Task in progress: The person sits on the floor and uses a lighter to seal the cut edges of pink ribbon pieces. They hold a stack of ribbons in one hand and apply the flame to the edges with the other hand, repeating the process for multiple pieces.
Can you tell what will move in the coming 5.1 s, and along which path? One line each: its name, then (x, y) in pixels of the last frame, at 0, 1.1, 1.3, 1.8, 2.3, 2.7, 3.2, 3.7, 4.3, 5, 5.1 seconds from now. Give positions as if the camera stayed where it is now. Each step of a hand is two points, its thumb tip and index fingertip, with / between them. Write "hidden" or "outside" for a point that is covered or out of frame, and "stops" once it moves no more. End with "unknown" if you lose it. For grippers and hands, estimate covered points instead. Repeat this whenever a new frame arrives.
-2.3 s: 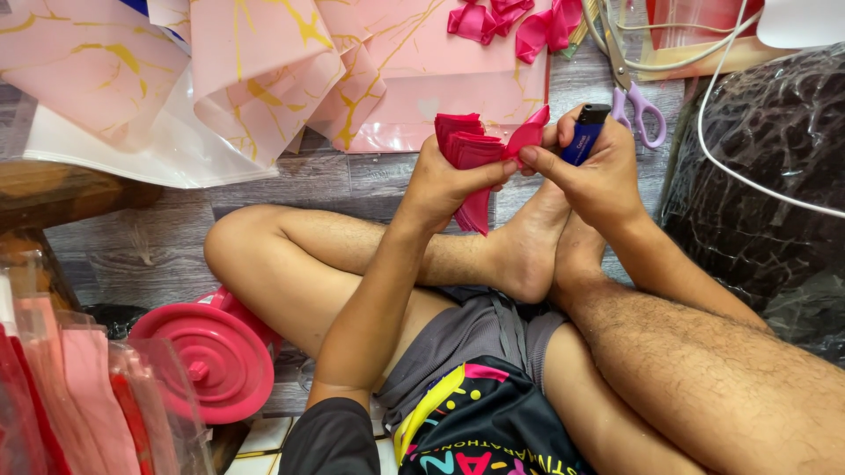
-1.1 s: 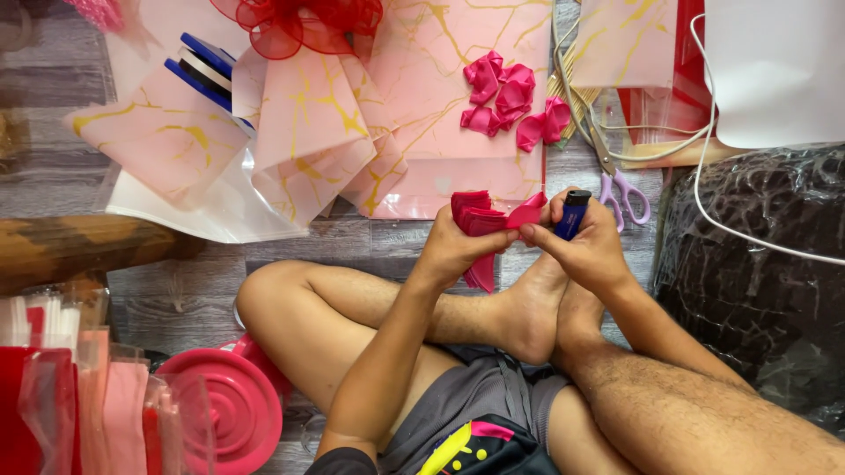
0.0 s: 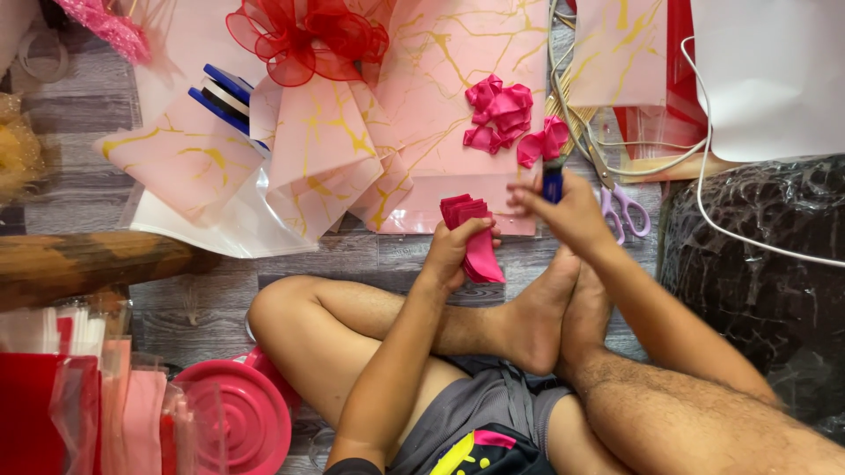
blue lighter: (552, 182) (571, 207) (573, 206) (560, 207) (568, 201) (565, 202) (564, 206) (571, 217) (557, 272) (553, 290) (552, 292)
stack of pink ribbon strips: (471, 235) (488, 232) (486, 234) (485, 231) (481, 229) (489, 233) (489, 232) (487, 230) (482, 233) (486, 237) (487, 239)
pink ribbon piece: hidden (511, 248) (513, 247) (524, 252) (525, 256) (525, 256) (519, 263) (516, 264) (511, 268) (514, 274) (513, 277)
left hand: (491, 221)/(488, 215) (521, 221)/(512, 210) (517, 223)/(509, 210) (508, 217)/(506, 215) (506, 212)/(503, 208) (525, 232)/(514, 217) (527, 238)/(514, 217) (522, 239)/(511, 220) (517, 237)/(510, 226) (517, 242)/(509, 233) (517, 247)/(509, 236)
right hand: (497, 194)/(521, 192) (524, 218)/(550, 210) (531, 215)/(557, 209) (519, 221)/(542, 211) (532, 225)/(554, 211) (524, 218)/(548, 208) (522, 225)/(545, 212) (520, 230)/(547, 228) (529, 248)/(545, 258) (530, 260)/(542, 270) (527, 261)/(542, 273)

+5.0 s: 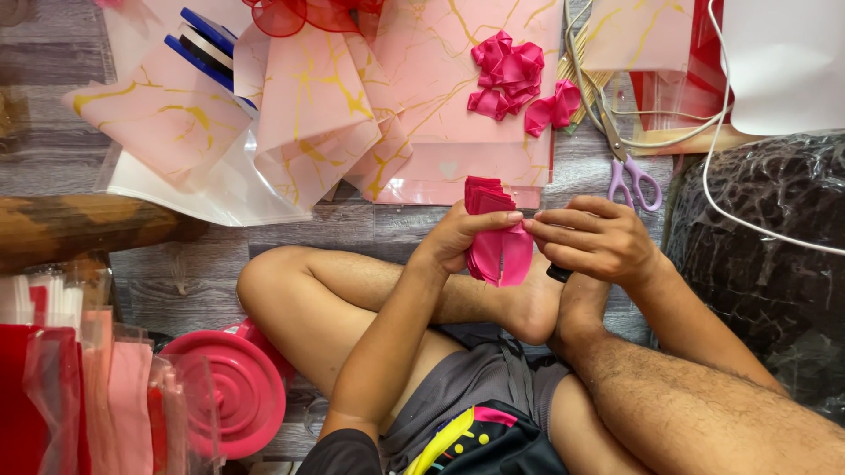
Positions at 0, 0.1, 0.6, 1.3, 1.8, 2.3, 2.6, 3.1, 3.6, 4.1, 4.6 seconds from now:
blue lighter: (558, 272) (557, 274) (561, 277) (561, 278) (546, 238) (536, 216) (531, 213) (532, 214) (539, 211) (570, 189) (578, 190)
stack of pink ribbon strips: (487, 214) (488, 215) (491, 219) (493, 219) (462, 194) (472, 199) (474, 199) (473, 200) (472, 199) (476, 198) (465, 190)
pink ribbon piece: (516, 253) (515, 256) (520, 260) (520, 261) (510, 210) (514, 215) (515, 213) (513, 215) (515, 217) stops
left hand: (520, 219)/(512, 210) (520, 225)/(512, 213) (524, 231)/(515, 218) (526, 235)/(519, 217) (505, 193)/(484, 182) (512, 198)/(494, 185) (515, 198)/(497, 183) (512, 201)/(494, 185) (510, 199)/(491, 183) (521, 200)/(501, 186) (507, 191)/(486, 181)
right hand: (535, 240)/(547, 251) (532, 240)/(547, 253) (536, 239)/(549, 254) (536, 242)/(549, 258) (536, 209)/(536, 256) (531, 182)/(525, 235) (534, 188)/(525, 234) (536, 187)/(526, 233) (538, 183)/(524, 230) (526, 205)/(552, 191) (530, 206)/(558, 196)

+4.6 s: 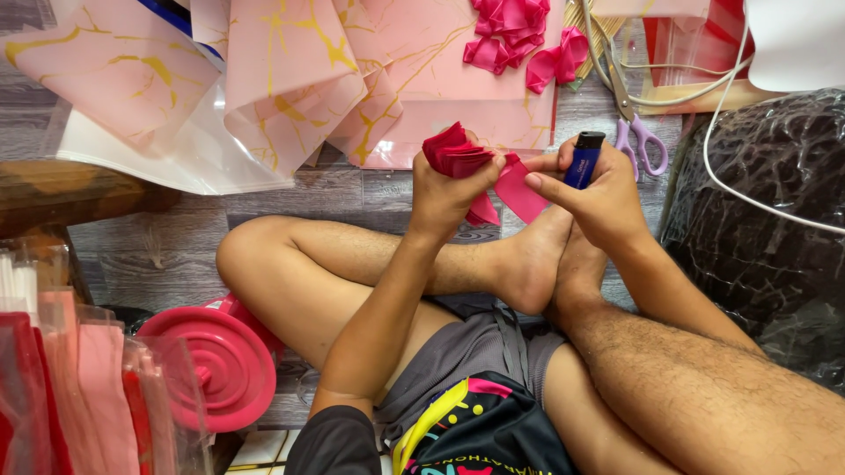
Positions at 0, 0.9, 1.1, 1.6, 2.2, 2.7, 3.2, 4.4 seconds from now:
blue lighter: (582, 160) (560, 223) (582, 203) (594, 167) (592, 166) (590, 210) (581, 224) (578, 227)
stack of pink ribbon strips: (459, 160) (468, 168) (468, 169) (478, 171) (474, 167) (473, 169) (480, 178) (480, 179)
pink ribbon piece: (519, 189) (510, 150) (511, 147) (517, 151) (513, 147) (514, 156) (523, 168) (525, 170)
left hand: (505, 160)/(483, 150) (505, 156)/(494, 141) (502, 154)/(497, 142) (530, 181)/(506, 147) (521, 165)/(500, 142) (514, 173)/(499, 152) (522, 188)/(511, 163) (523, 189)/(509, 161)
right hand: (530, 177)/(561, 166) (524, 186)/(541, 209) (529, 175)/(560, 205) (532, 162)/(570, 175) (529, 163)/(570, 172) (546, 177)/(564, 202) (541, 192)/(562, 215) (545, 194)/(559, 215)

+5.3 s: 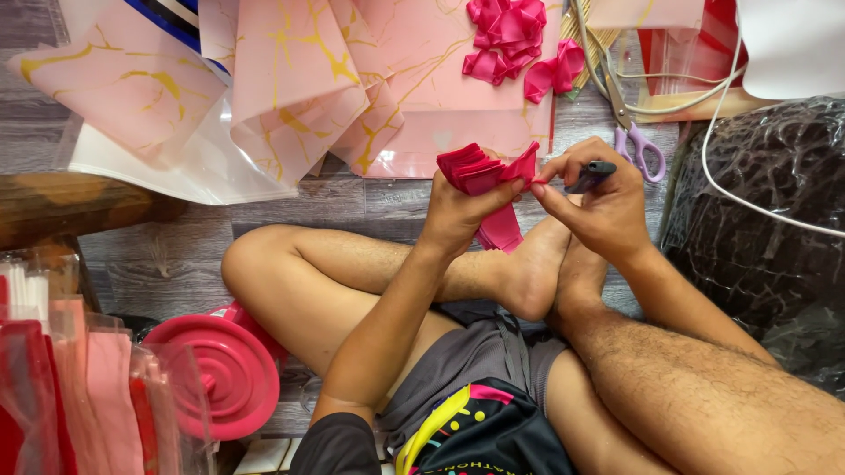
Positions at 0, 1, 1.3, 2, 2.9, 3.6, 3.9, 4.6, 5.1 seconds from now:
blue lighter: (590, 175) (584, 173) (588, 165) (585, 169) (575, 189) (537, 204) (538, 206) (542, 200) (545, 202)
stack of pink ribbon strips: (475, 181) (483, 189) (484, 184) (486, 186) (475, 185) (476, 200) stops
pink ribbon piece: (522, 166) (532, 183) (543, 169) (540, 173) (528, 165) (527, 181) stops
left hand: (525, 185)/(506, 161) (525, 196)/(510, 170) (531, 193)/(511, 171) (519, 201)/(508, 180) (516, 189)/(506, 169) (515, 212)/(507, 181) (514, 210)/(504, 182) (519, 206)/(506, 185) (523, 208)/(512, 186)
right hand: (534, 182)/(567, 186) (532, 197)/(563, 180) (535, 186)/(571, 168) (523, 196)/(563, 177) (587, 172)/(544, 191) (542, 180)/(540, 221) (545, 181)/(538, 223) (549, 176)/(539, 219) (552, 178)/(541, 222)

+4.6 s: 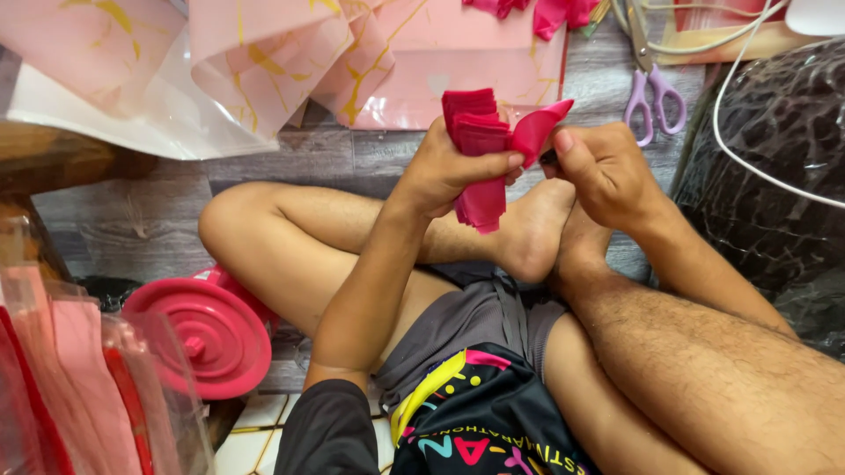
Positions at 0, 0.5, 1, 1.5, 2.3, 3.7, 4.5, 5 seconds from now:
blue lighter: (551, 158) (553, 160) (551, 162) (587, 145) (608, 124) (587, 85) (607, 95) (634, 84)
stack of pink ribbon strips: (477, 149) (481, 151) (483, 152) (472, 138) (475, 138) (471, 139) (486, 144) (483, 130)
pink ribbon piece: (537, 129) (537, 136) (539, 138) (529, 116) (533, 113) outside stops
pink ribbon piece: hidden hidden hidden hidden hidden hidden (519, 160) (527, 140)
left hand: (525, 165)/(511, 141) (529, 168)/(518, 142) (529, 170)/(518, 143) (521, 149)/(504, 124) (522, 141)/(508, 133) (505, 127)/(498, 118) (545, 141)/(530, 118) (537, 123)/(523, 104)
right hand: (561, 131)/(546, 180) (564, 133)/(548, 183) (563, 134)/(549, 182) (601, 120)/(557, 156) (564, 118)/(590, 119) (523, 95)/(552, 87) (545, 112)/(580, 96) (566, 96)/(606, 83)

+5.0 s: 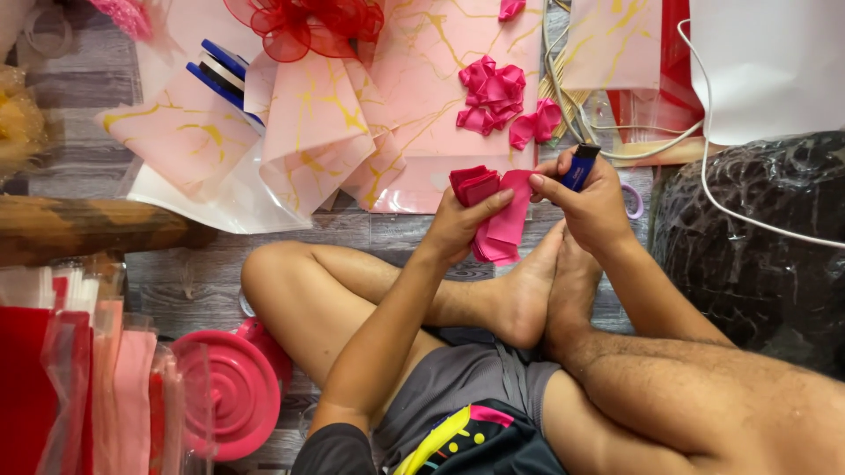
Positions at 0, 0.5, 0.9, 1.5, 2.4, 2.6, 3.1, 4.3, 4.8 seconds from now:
blue lighter: (578, 169) (566, 182) (568, 187) (566, 193) (561, 247) (555, 254) (558, 251) (560, 231) (528, 218)
stack of pink ribbon strips: (478, 201) (489, 217) (490, 218) (489, 220) (486, 224) (484, 224) (483, 223) (464, 203) (471, 206)
pink ribbon piece: (510, 207) (522, 233) (523, 238) (520, 242) (513, 252) (512, 252) (513, 249) (515, 217) (511, 211)
left hand: (515, 195)/(506, 184) (517, 209)/(513, 201) (525, 226)/(515, 203) (525, 227)/(516, 206) (519, 233)/(510, 215) (518, 231)/(509, 216) (514, 224)/(508, 212) (498, 199)/(481, 189) (511, 203)/(494, 190)
right hand: (534, 177)/(561, 169) (525, 200)/(550, 189) (527, 204)/(550, 193) (526, 214)/(551, 202) (525, 223)/(545, 245) (524, 228)/(541, 243) (526, 232)/(547, 242) (573, 194)/(545, 242) (527, 189)/(519, 235)

